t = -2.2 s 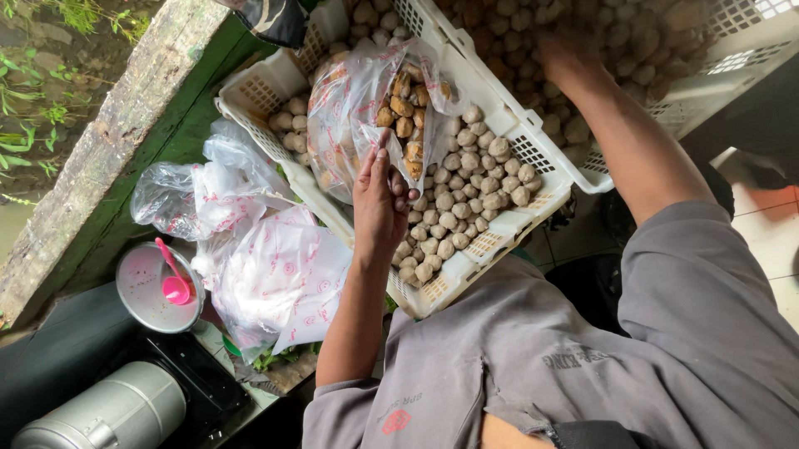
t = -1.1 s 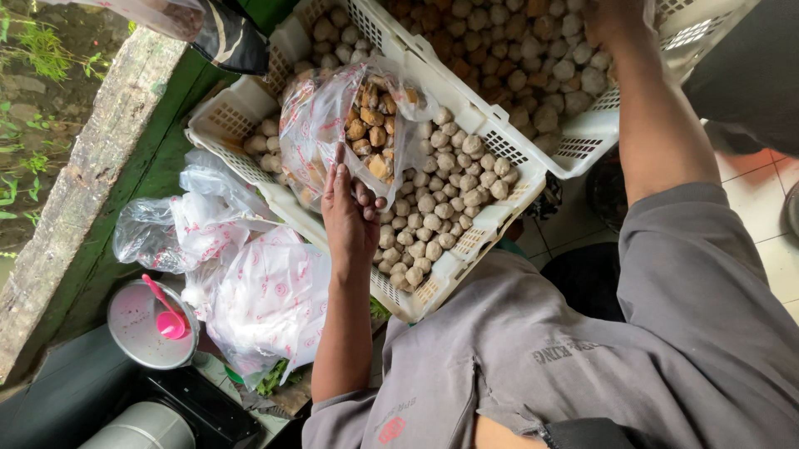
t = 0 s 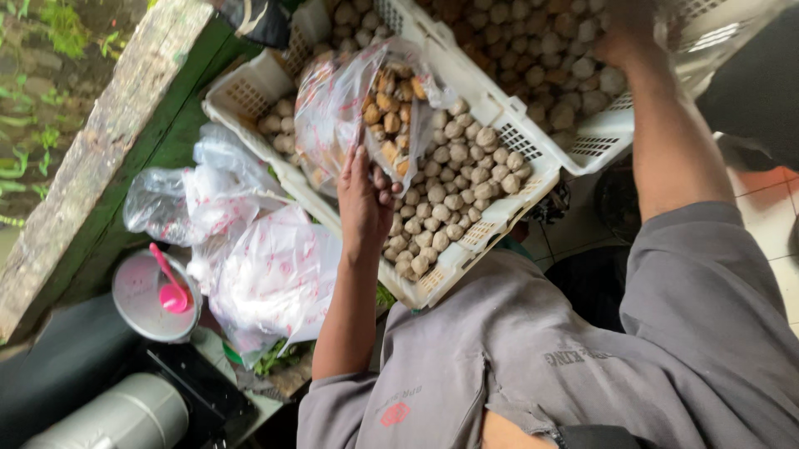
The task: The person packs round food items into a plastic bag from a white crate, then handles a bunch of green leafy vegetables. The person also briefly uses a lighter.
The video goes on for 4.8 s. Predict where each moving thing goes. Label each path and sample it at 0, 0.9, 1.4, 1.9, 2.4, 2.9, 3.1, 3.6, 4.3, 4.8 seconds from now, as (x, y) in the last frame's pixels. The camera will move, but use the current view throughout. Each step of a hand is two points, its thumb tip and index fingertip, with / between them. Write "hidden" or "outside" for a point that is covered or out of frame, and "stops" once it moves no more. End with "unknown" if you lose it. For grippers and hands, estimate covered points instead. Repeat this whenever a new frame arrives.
handful of fried tofu pieces: hidden hidden (622, 21) (462, 104) hidden hidden hidden hidden hidden hidden
left hand: (358, 152)/(364, 134) (353, 158)/(355, 136) (357, 156)/(360, 131) (372, 147)/(381, 129) (360, 152)/(369, 135) (360, 153)/(366, 133) (357, 159)/(362, 136) (358, 161)/(362, 138) (335, 165)/(340, 157) (336, 164)/(337, 144)
right hand: (587, 43)/outside (607, 39)/outside outside (479, 70)/(441, 88) (370, 119)/(367, 98) (541, 89)/(544, 65) (546, 62)/(557, 42) outside outside outside

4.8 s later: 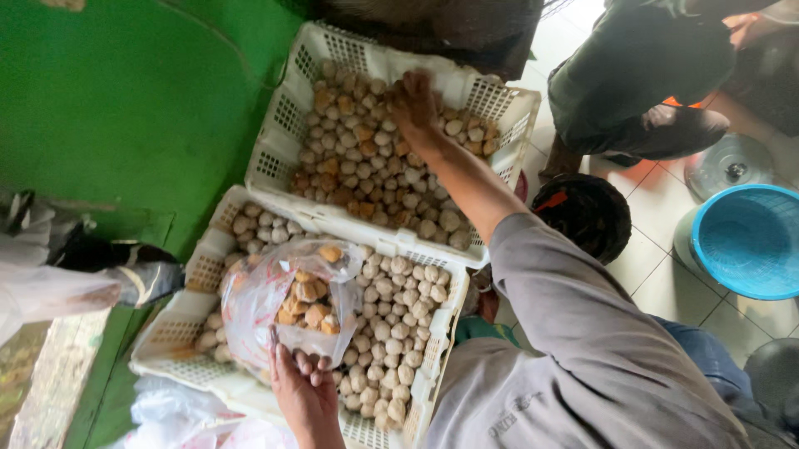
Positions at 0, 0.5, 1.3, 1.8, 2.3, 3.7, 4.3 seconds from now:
clear plastic bag of fried tofu: (290, 301) (286, 300) (282, 302) (270, 297) (312, 277) (312, 283) (314, 284)
left hand: (279, 349)/(275, 329) (293, 335)/(291, 315) (254, 365)/(259, 339) (312, 334)/(304, 298) (342, 300)/(348, 291) (316, 293)/(295, 297) (274, 351)/(273, 336)
right hand: (391, 96)/(396, 77) (417, 108)/(419, 97) (284, 225)/(294, 227) (274, 226)/(271, 202) (314, 200)/(317, 146) (383, 308)/(362, 293) (412, 277)/(415, 236)

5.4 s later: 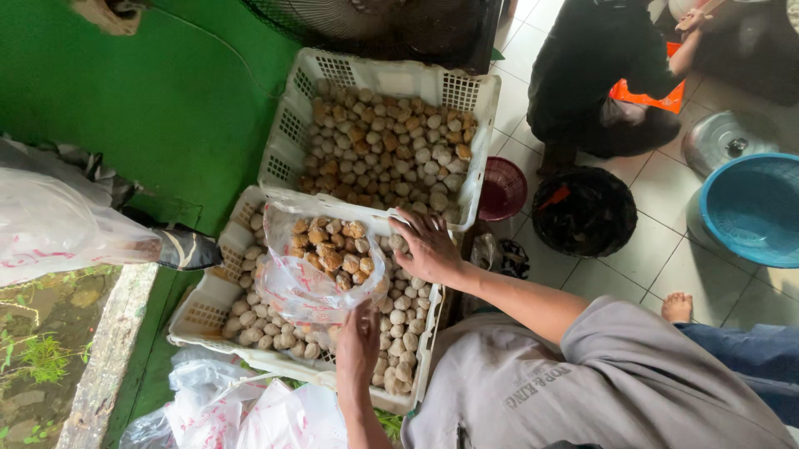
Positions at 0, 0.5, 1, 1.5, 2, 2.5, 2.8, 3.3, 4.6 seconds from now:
right hand: (395, 255)/(393, 217) (398, 254)/(397, 223) (398, 253)/(398, 231) (398, 254)/(399, 238) (398, 254)/(399, 236) (400, 254)/(403, 248) stops

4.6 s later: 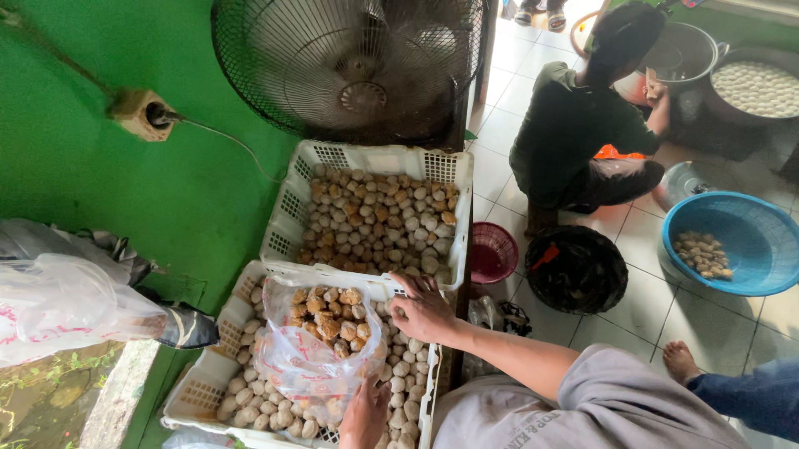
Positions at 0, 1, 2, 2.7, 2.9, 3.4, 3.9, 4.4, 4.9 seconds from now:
thin plastic bag with red print: hidden hidden hidden outside outside (311, 431) outside (335, 446) (316, 413)
left hand: (386, 388)/(374, 376) (388, 385)/(374, 372) (388, 381)/(376, 369) outside outside outside outside outside (337, 426)/(308, 403)
right hand: (397, 320)/(402, 315) (396, 318)/(400, 313) (398, 315)/(403, 312) (362, 382)/(347, 370) (354, 389)/(341, 376) (345, 376)/(336, 371) (343, 442)/(330, 396) (369, 382)/(371, 376) (329, 383)/(311, 371)

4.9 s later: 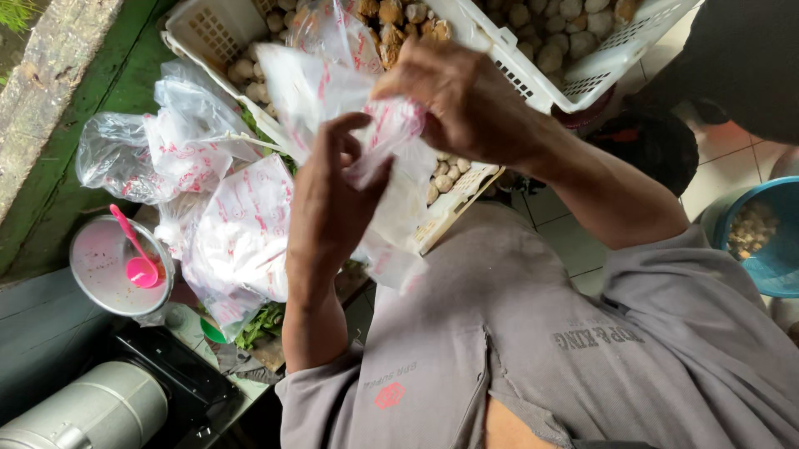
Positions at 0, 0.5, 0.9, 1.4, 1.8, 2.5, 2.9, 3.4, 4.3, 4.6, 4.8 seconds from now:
thin plastic bag with red print: (362, 150) (365, 211) (350, 224) (358, 226) (353, 222) (361, 221) (385, 227) (395, 216) (391, 212) (384, 218) (377, 213)
handful of pale meatballs: hidden hidden hidden hidden (435, 183) (460, 143) (410, 173) (413, 239) (407, 245) (407, 248) hidden
handful of pale meatballs: hidden hidden hidden hidden hidden hidden hidden hidden (492, 142) (444, 195) (400, 192)
left hand: (374, 175)/(355, 132) (267, 238)/(285, 234) (270, 220)/(287, 210) (297, 197)/(311, 186) (284, 205)/(302, 194) (293, 178)/(311, 170) (359, 195)/(374, 183) (334, 196)/(353, 179) (335, 188)/(359, 171) (348, 179)/(370, 160) (337, 184)/(359, 163)
right hand: (391, 127)/(376, 98) (432, 124)/(435, 116) (447, 185)/(443, 146) (436, 204)/(428, 176) (441, 203)/(426, 194) (469, 116)/(436, 131) (397, 196)/(383, 173) (479, 118)/(506, 116) (501, 84)/(454, 123) (431, 140)/(394, 183) (414, 121)/(390, 155)

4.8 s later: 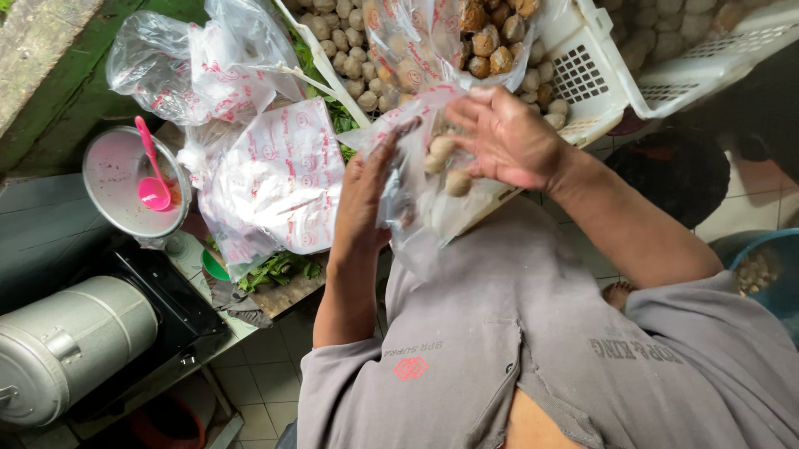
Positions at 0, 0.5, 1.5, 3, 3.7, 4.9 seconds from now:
thin plastic bag with red print: (422, 181) (407, 171) (425, 167) (374, 157) (376, 156) (440, 176)
handful of pale meatballs: hidden hidden hidden (478, 158) (496, 147) (463, 160)
left hand: (387, 142)/(412, 125) (354, 146)/(373, 127) (381, 138)/(406, 119) (302, 144)/(320, 113) (312, 147)/(332, 117) (379, 168)/(404, 151)
right hand: (481, 90)/(443, 122) (491, 147)/(492, 120) (550, 85)/(506, 111) (479, 180)/(471, 161) (483, 154)/(470, 150) (479, 160)/(486, 130)

